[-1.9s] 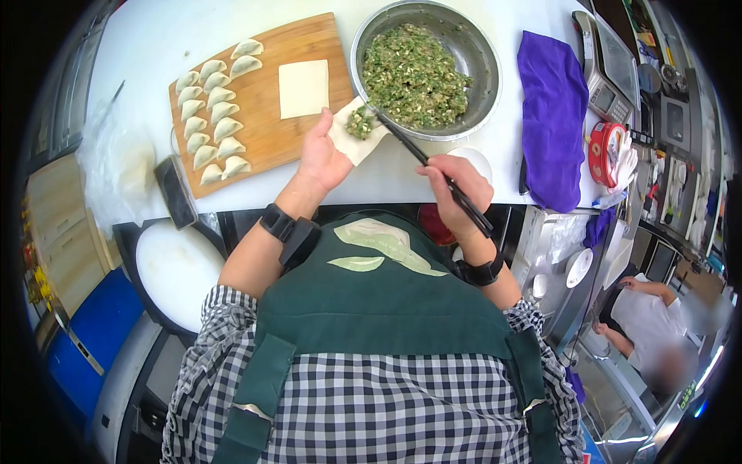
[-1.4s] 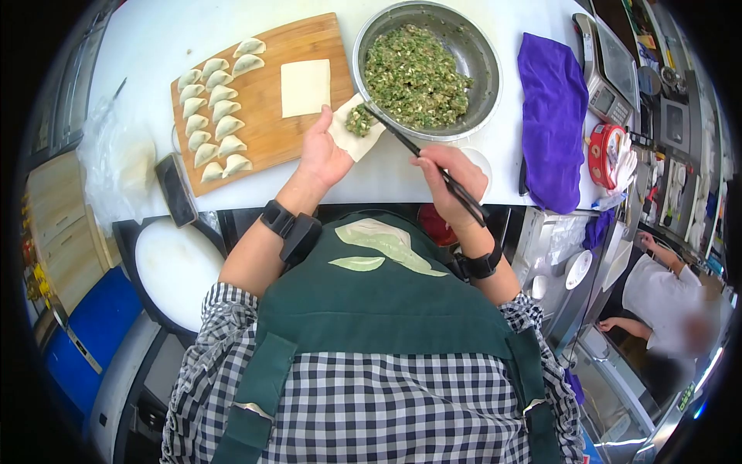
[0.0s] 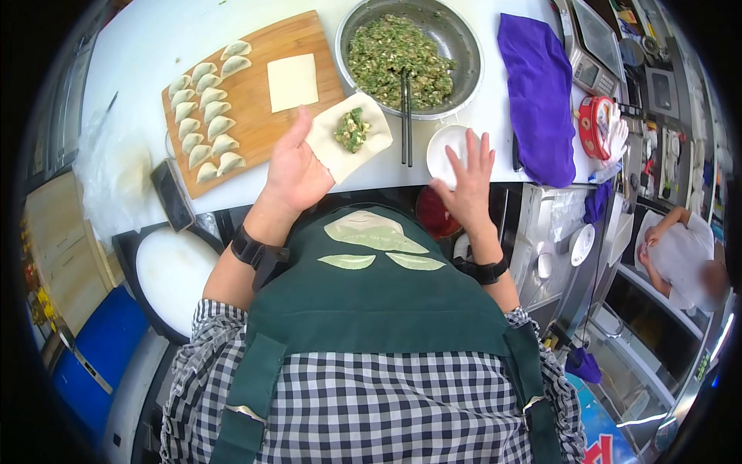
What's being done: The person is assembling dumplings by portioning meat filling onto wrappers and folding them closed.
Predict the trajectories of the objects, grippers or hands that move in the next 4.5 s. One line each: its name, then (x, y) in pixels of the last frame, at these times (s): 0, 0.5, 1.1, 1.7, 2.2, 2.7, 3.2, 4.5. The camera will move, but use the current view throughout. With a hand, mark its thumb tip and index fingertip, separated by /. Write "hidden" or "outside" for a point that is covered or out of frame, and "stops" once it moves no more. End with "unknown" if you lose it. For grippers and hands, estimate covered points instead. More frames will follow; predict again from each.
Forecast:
square dumpling wrapper: (349, 136) (388, 152) (371, 136) (389, 160) (382, 149) (385, 138) hidden (352, 129)
left hand: (304, 101)/(359, 100) (341, 99)/(409, 115) (311, 95)/(386, 98) (346, 107)/(420, 122) (326, 104)/(404, 113) (320, 99)/(400, 102) unknown
right hand: (435, 175)/(449, 146) (393, 216)/(407, 150) (426, 188)/(446, 157) (379, 214)/(395, 150) (389, 234)/(395, 170) (390, 227)/(387, 181) (397, 213)/(404, 168) (383, 150)/(387, 121)

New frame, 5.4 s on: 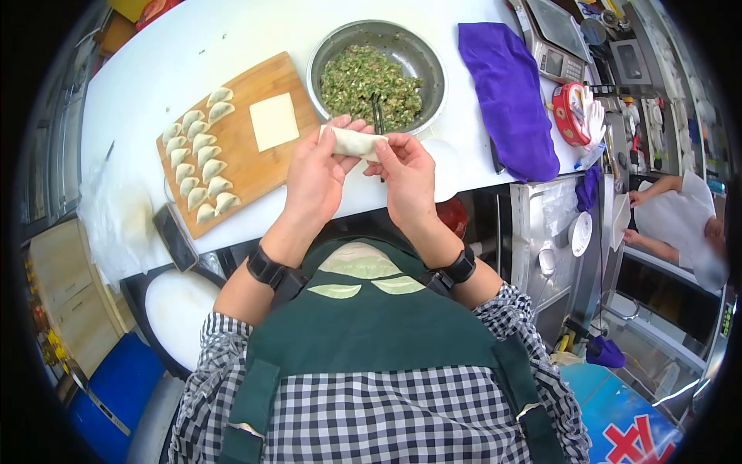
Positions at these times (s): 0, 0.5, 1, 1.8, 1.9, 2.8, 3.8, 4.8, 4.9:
square dumpling wrapper: (354, 143) (376, 117) (379, 148) (362, 156) (355, 156) (317, 159) (244, 108) hidden hidden
left hand: (329, 122)/(347, 115) (351, 105)/(357, 101) (369, 134)/(375, 119) (374, 171)/(372, 141) (368, 170)/(365, 140) (330, 167)/(321, 142) (227, 134)/(224, 110) (263, 136)/(262, 131) (262, 132)/(262, 129)
right hand: (380, 137)/(377, 137) (400, 115)/(402, 114) (390, 137)/(394, 130) (376, 152)/(379, 146) (373, 151)/(375, 143) (339, 157)/(338, 152) (266, 146)/(269, 144) (272, 136)/(276, 137) (271, 136)/(276, 137)

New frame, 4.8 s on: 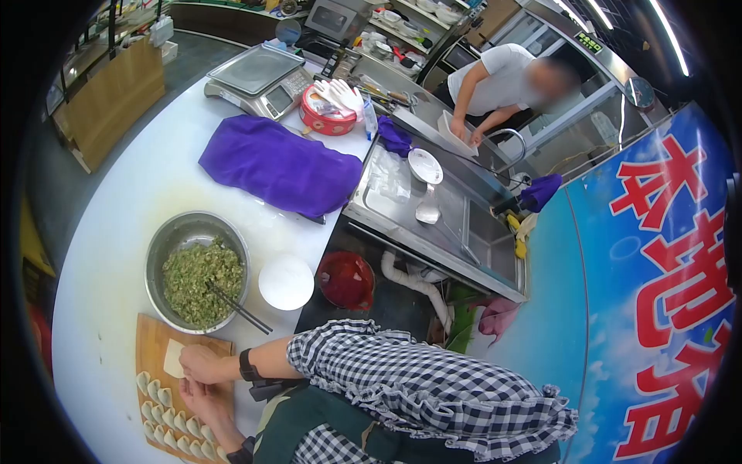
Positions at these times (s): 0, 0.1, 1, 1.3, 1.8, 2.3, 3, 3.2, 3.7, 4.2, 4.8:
black chopsticks: (239, 307) (239, 307) (239, 307) (239, 307) (239, 307) (239, 307) (239, 307) (239, 307) (239, 307) (263, 310) (244, 275)
square dumpling wrapper: (176, 358) (176, 358) (196, 382) (203, 382) (201, 380) (195, 360) (232, 335) (256, 313) (241, 341) (248, 364) (251, 338)
square dumpling wrapper: hidden hidden hidden hidden hidden (178, 380) (193, 396) (194, 356) (200, 352) stops
left hand: (187, 374)/(183, 371) (183, 372)/(182, 369) (168, 393)/(173, 388) (170, 388)/(173, 383) (165, 387)/(164, 380) (160, 395)/(155, 384) (177, 400)/(167, 392) (180, 369)/(170, 365) (214, 371)/(203, 355) (211, 371)/(227, 338) (213, 365)/(222, 331)
right hand: (190, 369)/(193, 366) (190, 370)/(193, 367) (183, 360)/(188, 359) (190, 372)/(194, 365) (193, 363)/(198, 357) (189, 337)/(191, 337) (228, 300)/(224, 299) (253, 278)/(251, 285) (234, 318)/(234, 315) (259, 302)/(247, 301) (233, 281)/(245, 275)

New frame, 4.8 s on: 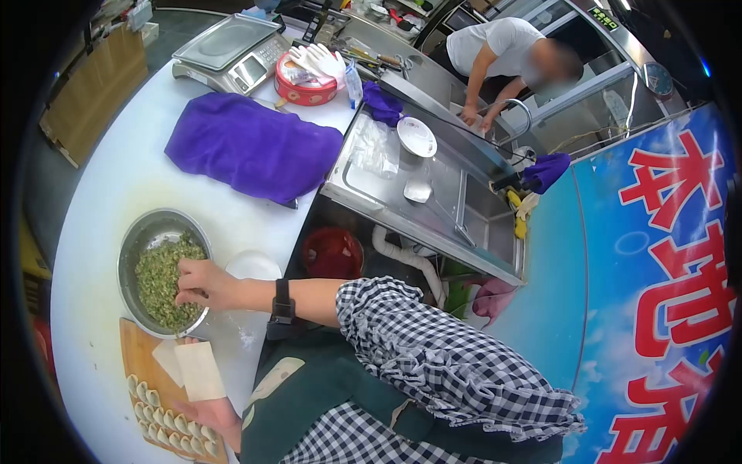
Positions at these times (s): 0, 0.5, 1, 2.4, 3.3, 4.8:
black chopsticks: (195, 291) (221, 253) (213, 267) (199, 269) (199, 284) (194, 294)
square dumpling wrapper: (199, 370) (203, 365) (209, 367) hidden (179, 327) hidden
left hand: (176, 387)/(182, 350) (186, 375)/(185, 347) (186, 374)/(192, 347) unknown
right hand: (182, 302)/(194, 293) (212, 249)/(211, 248) (203, 269)/(203, 265) (201, 241)/(200, 256) (208, 242)/(206, 253) (187, 288)/(189, 288)

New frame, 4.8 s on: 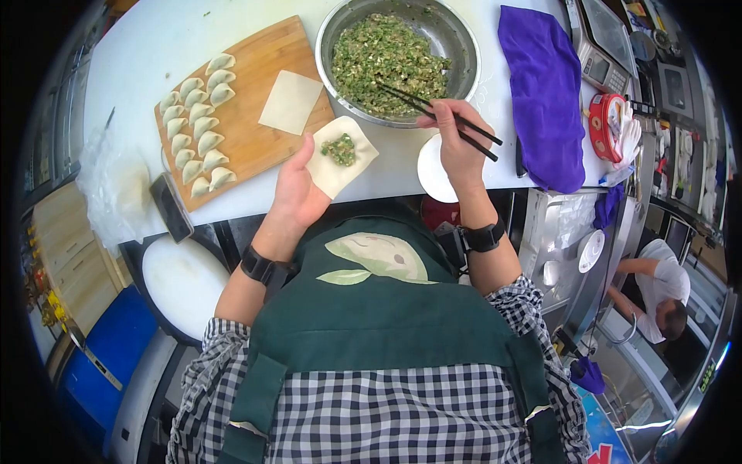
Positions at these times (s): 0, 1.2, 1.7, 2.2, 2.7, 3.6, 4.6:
black chopsticks: (439, 118) (446, 144) (475, 141) (395, 139) (405, 177) stops
square dumpling wrapper: hidden (354, 130) (347, 128) (338, 145) (365, 156) hidden (371, 173)
right hand: (433, 102)/(430, 102) (490, 135)/(470, 134) (511, 135)/(492, 130) (410, 139)/(398, 127) (419, 193)/(446, 167) (416, 199)/(435, 172) (363, 200)/(373, 155)

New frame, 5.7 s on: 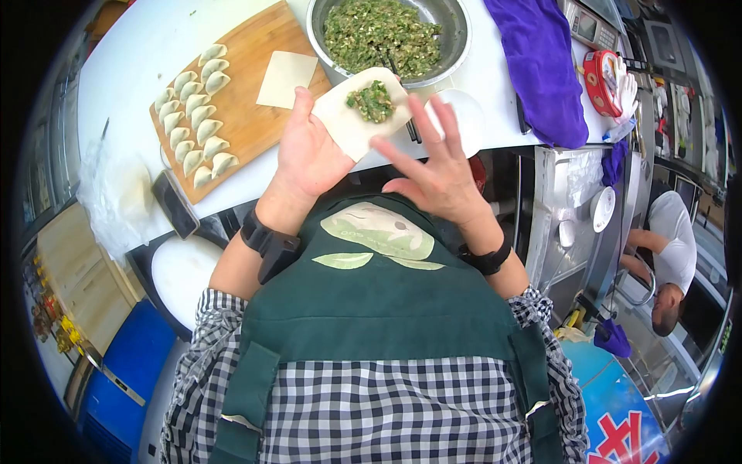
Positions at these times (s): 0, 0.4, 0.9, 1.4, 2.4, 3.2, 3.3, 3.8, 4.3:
square dumpling wrapper: (367, 114) (363, 109) (372, 108) (371, 103) (338, 101) (323, 72) (325, 88) (327, 99) (320, 111)
right hand: (385, 189)/(374, 144) (373, 199)/(358, 149) (398, 177)/(397, 134) (401, 103)/(400, 67) (370, 118)/(373, 108) (344, 59)/(344, 56) (340, 72)/(341, 71) (336, 87)/(339, 81) (333, 101)/(336, 95)

